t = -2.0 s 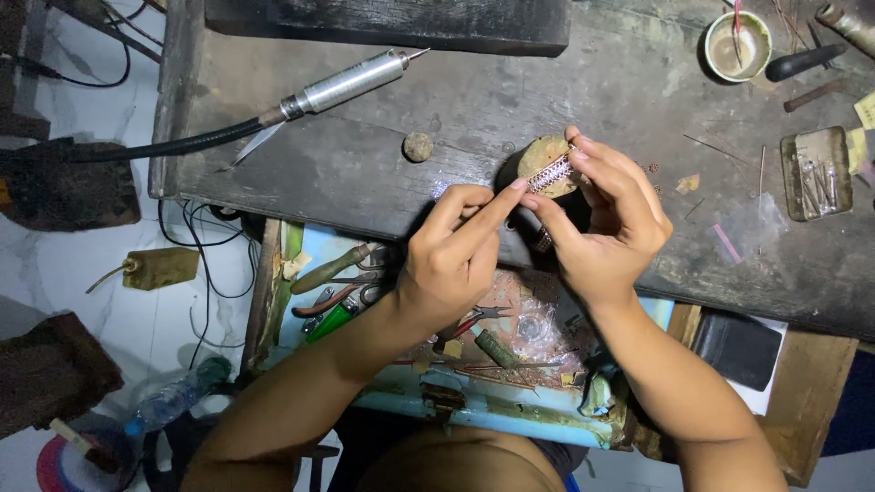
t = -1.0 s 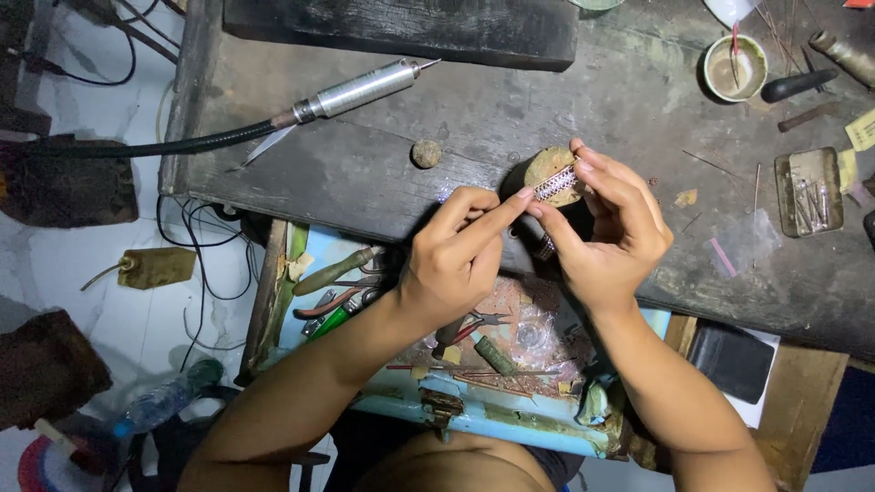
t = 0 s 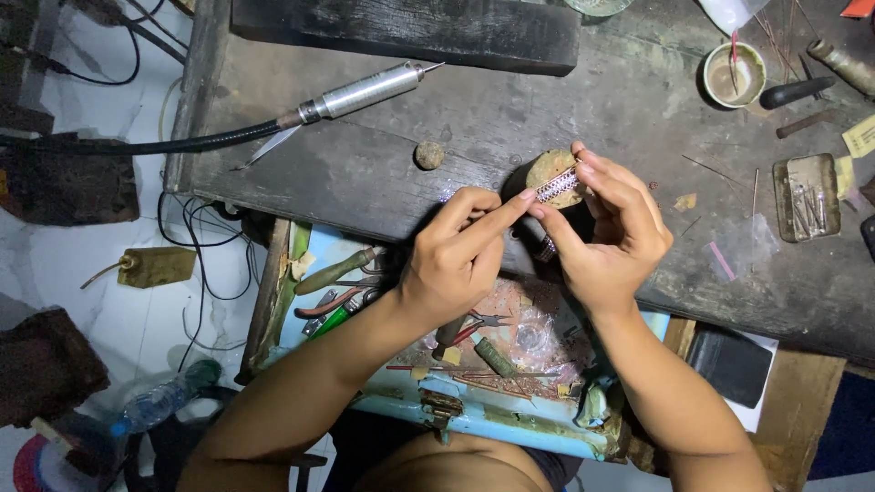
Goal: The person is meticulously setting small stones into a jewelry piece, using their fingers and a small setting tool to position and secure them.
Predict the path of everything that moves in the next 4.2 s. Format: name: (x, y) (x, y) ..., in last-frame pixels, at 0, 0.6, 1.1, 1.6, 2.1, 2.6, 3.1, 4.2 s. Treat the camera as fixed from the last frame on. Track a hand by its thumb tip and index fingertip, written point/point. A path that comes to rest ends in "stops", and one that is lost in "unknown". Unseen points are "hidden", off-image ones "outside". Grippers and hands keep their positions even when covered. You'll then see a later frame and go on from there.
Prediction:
left hand: (487, 216)/(531, 195) (487, 216)/(533, 194) (489, 215)/(535, 193) (493, 217)/(537, 194) (494, 217)/(538, 195) (492, 217)/(539, 195) (496, 217)/(540, 194) (519, 219)/(548, 193)

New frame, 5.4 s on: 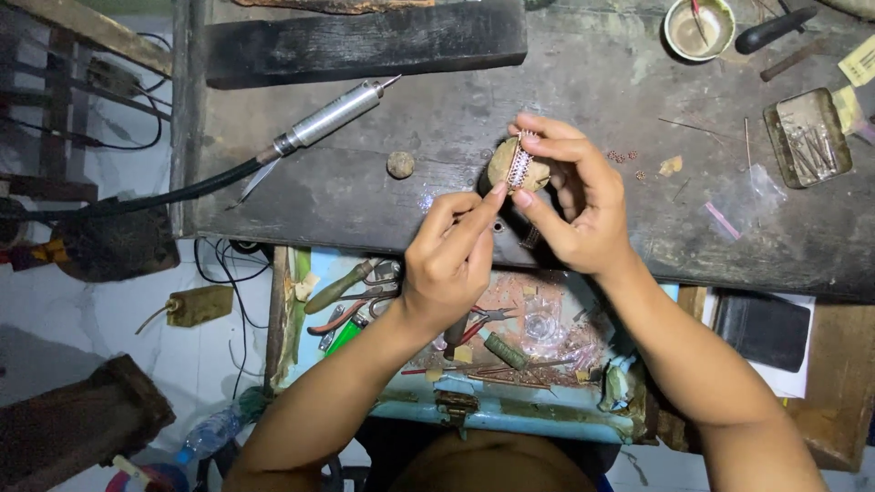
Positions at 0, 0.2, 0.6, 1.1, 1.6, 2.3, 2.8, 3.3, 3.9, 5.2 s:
left hand: (480, 212)/(504, 187) (478, 215)/(502, 189) (492, 218)/(512, 188) (500, 208)/(501, 178) (495, 205)/(497, 178) (494, 207)/(497, 179) (483, 216)/(493, 188) (482, 213)/(498, 188) (474, 208)/(490, 181) (484, 178)/(506, 179)

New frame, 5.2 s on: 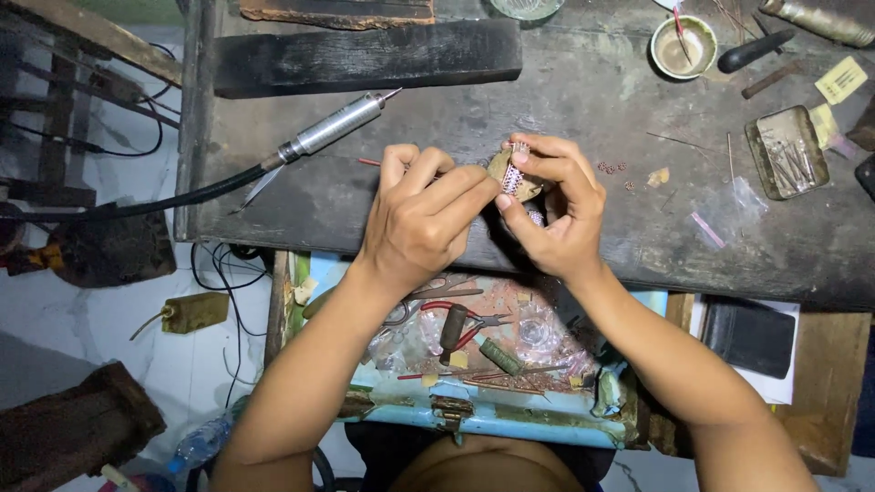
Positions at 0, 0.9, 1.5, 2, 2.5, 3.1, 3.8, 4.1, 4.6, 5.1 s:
left hand: (483, 185)/(502, 186) (369, 200)/(390, 180) (387, 230)/(406, 216) (391, 224)/(409, 218) (395, 223)/(409, 218) (399, 223)/(413, 205) (470, 209)/(488, 195) stops
right hand: (500, 191)/(516, 161) (500, 192)/(529, 153) (495, 193)/(524, 154) (495, 192)/(534, 143) (493, 195)/(532, 147) (496, 195)/(530, 150) (498, 197)/(528, 156) stops

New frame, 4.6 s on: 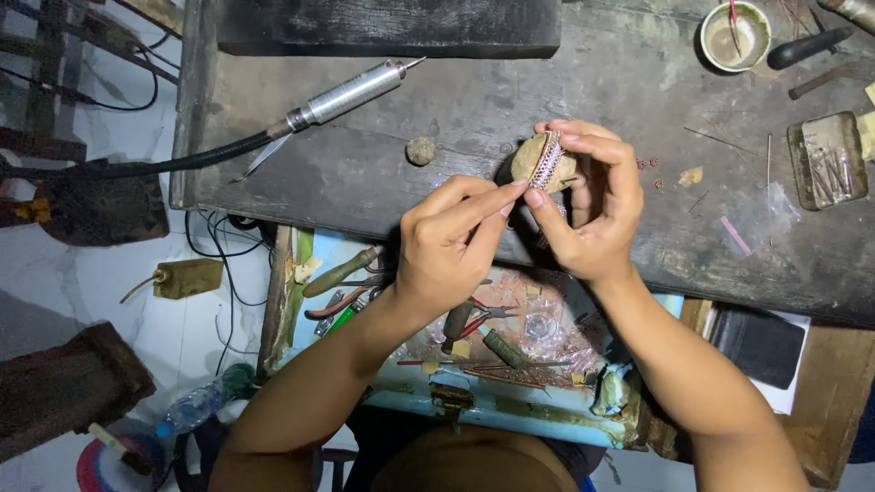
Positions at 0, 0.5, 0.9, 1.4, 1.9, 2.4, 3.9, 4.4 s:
left hand: (503, 200)/(522, 188) (503, 198)/(523, 186) (508, 200)/(525, 186) (508, 198)/(522, 182) (513, 200)/(525, 181) (516, 192)/(526, 171) (515, 222)/(531, 177) (514, 205)/(529, 184)

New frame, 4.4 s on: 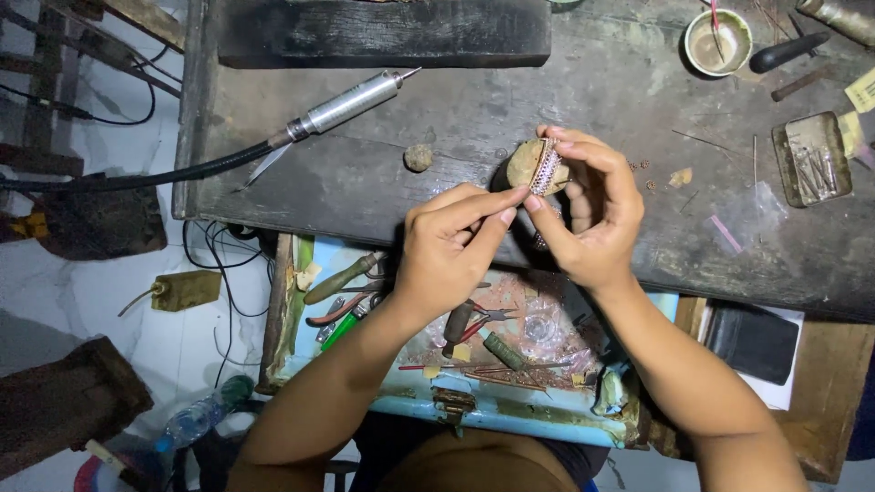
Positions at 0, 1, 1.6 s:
left hand: (510, 209)/(524, 188) (507, 209)/(526, 196) (381, 192)/(407, 173)

